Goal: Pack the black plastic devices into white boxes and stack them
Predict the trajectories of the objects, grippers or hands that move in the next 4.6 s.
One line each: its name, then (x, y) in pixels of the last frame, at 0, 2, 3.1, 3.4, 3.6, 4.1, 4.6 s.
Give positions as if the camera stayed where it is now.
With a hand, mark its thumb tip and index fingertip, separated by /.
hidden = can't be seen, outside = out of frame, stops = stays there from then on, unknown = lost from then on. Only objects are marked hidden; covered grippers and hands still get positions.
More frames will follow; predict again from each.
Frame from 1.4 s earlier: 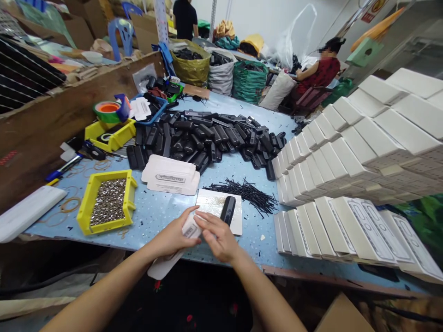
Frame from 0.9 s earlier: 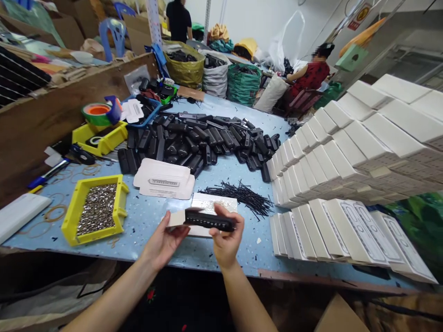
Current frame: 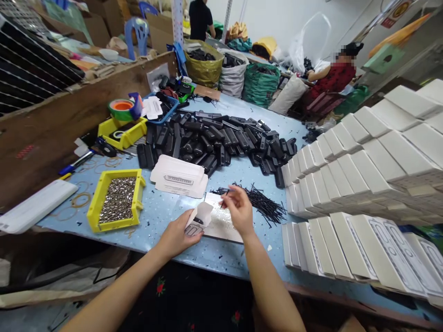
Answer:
white cardboard box: (199, 221) (418, 259) stops
black plastic device: hidden hidden (238, 212) (238, 213) (235, 213) (233, 223) (238, 222)
left hand: (200, 231)/(198, 213) (131, 193)/(126, 202) (212, 220)/(210, 218) (212, 221)/(213, 217) (213, 221)/(205, 215) (183, 198)/(187, 182) (181, 195)/(186, 191)
right hand: (223, 196)/(223, 189) (436, 268)/(433, 250) (247, 204)/(241, 196) (255, 202)/(249, 199) (253, 201)/(246, 200) (228, 221)/(231, 221) (242, 211)/(246, 206)

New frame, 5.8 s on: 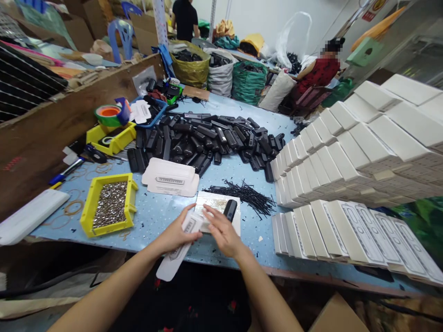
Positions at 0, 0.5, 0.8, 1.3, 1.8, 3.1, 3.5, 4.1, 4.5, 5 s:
black plastic device: (230, 210) (212, 216) (179, 222) (189, 223) hidden hidden hidden hidden hidden hidden
white cardboard box: (180, 243) (189, 220) (180, 219) (190, 220) (192, 223) (195, 234) (196, 237) (415, 243) (397, 232) (397, 232)
black plastic device: hidden hidden hidden hidden hidden hidden hidden hidden (200, 172) (221, 204)
left hand: (198, 232)/(193, 202) (179, 212)/(187, 215) (187, 232)/(181, 210) (191, 232)/(187, 204) (197, 231)/(191, 201) (198, 234)/(193, 203) (203, 226)/(189, 199) (123, 202)/(123, 203) (123, 202)/(122, 200) (189, 210)/(190, 207)
right hand: (210, 228)/(201, 212) (205, 225)/(217, 211) (208, 190)/(208, 189) (207, 207)/(208, 201) (194, 219)/(189, 211) (185, 246)/(184, 227) (182, 251)/(201, 214) (341, 209)/(346, 197) (206, 175)/(201, 168) (225, 201)/(224, 193)

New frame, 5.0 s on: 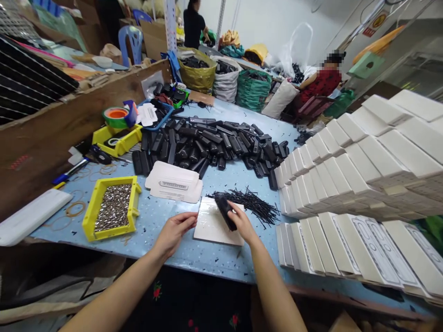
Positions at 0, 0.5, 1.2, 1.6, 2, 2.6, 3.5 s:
black plastic device: (226, 211) (233, 223) (233, 223) (229, 226) (226, 225) (214, 232) (231, 233)
left hand: (195, 217)/(195, 214) (213, 231)/(207, 225) (210, 233)/(201, 232) (208, 237)/(200, 242) (207, 237)/(208, 247) (106, 139)/(108, 143) (123, 204)/(123, 209)
right hand: (230, 209)/(229, 200) (241, 211)/(240, 211) (244, 212)/(241, 212) (238, 214)/(234, 217) (233, 210)/(230, 213) (217, 217)/(219, 216) (219, 233)/(225, 228)

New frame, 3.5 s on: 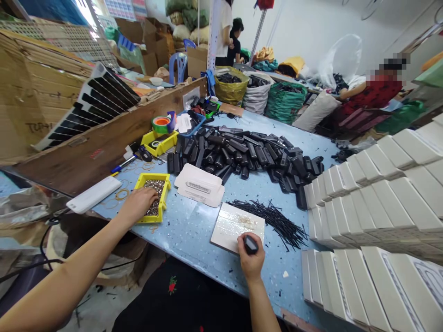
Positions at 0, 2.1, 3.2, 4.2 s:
black plastic device: (250, 243) hidden (261, 235) (275, 245)
white cardboard box: (199, 185) (199, 184) (205, 258) (183, 215)
left hand: (157, 196)/(156, 200) (194, 197)/(201, 189) (218, 275)/(221, 229) (228, 230)/(227, 224)

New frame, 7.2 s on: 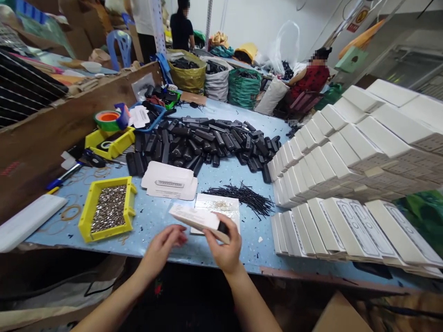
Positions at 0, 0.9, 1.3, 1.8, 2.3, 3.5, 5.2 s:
black plastic device: (221, 228) (188, 216) (194, 222) (191, 224) (187, 222) hidden hidden
white cardboard box: (197, 219) (188, 225) (186, 234) (193, 224) (191, 224) (374, 218) hidden
left hand: (182, 229)/(184, 225) (190, 235)/(185, 213) (182, 244)/(187, 221) (192, 235)/(192, 208) (192, 233)/(191, 216) (134, 206)/(126, 202) (139, 203)/(140, 202)
right hand: (202, 236)/(210, 219) (196, 218)/(196, 206) (194, 221)/(198, 211) (210, 207)/(202, 204) (197, 220)/(198, 212) (346, 228)/(377, 213) (212, 227)/(216, 218)

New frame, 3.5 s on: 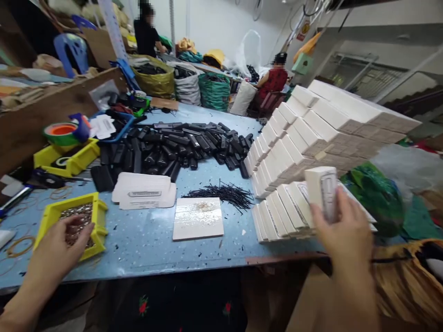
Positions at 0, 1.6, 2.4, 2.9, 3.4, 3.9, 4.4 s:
black plastic device: hidden (198, 226) (204, 214) (200, 218) (211, 218) (208, 213) (208, 213)
white cardboard box: (143, 190) (143, 190) (143, 190) (144, 191) (144, 190) (149, 250) (169, 236)
left hand: (101, 223)/(91, 221) (107, 220)/(109, 218) (185, 225)/(176, 226) (155, 215)/(158, 197) (141, 208)/(154, 198) (168, 246)/(176, 240) (173, 261)/(172, 216)
right hand: (303, 206)/(323, 189) (192, 229)/(196, 220) (221, 202)/(215, 202) (200, 216)/(204, 216) (213, 206)/(219, 198) (167, 249)/(169, 238) (177, 246)/(183, 245)

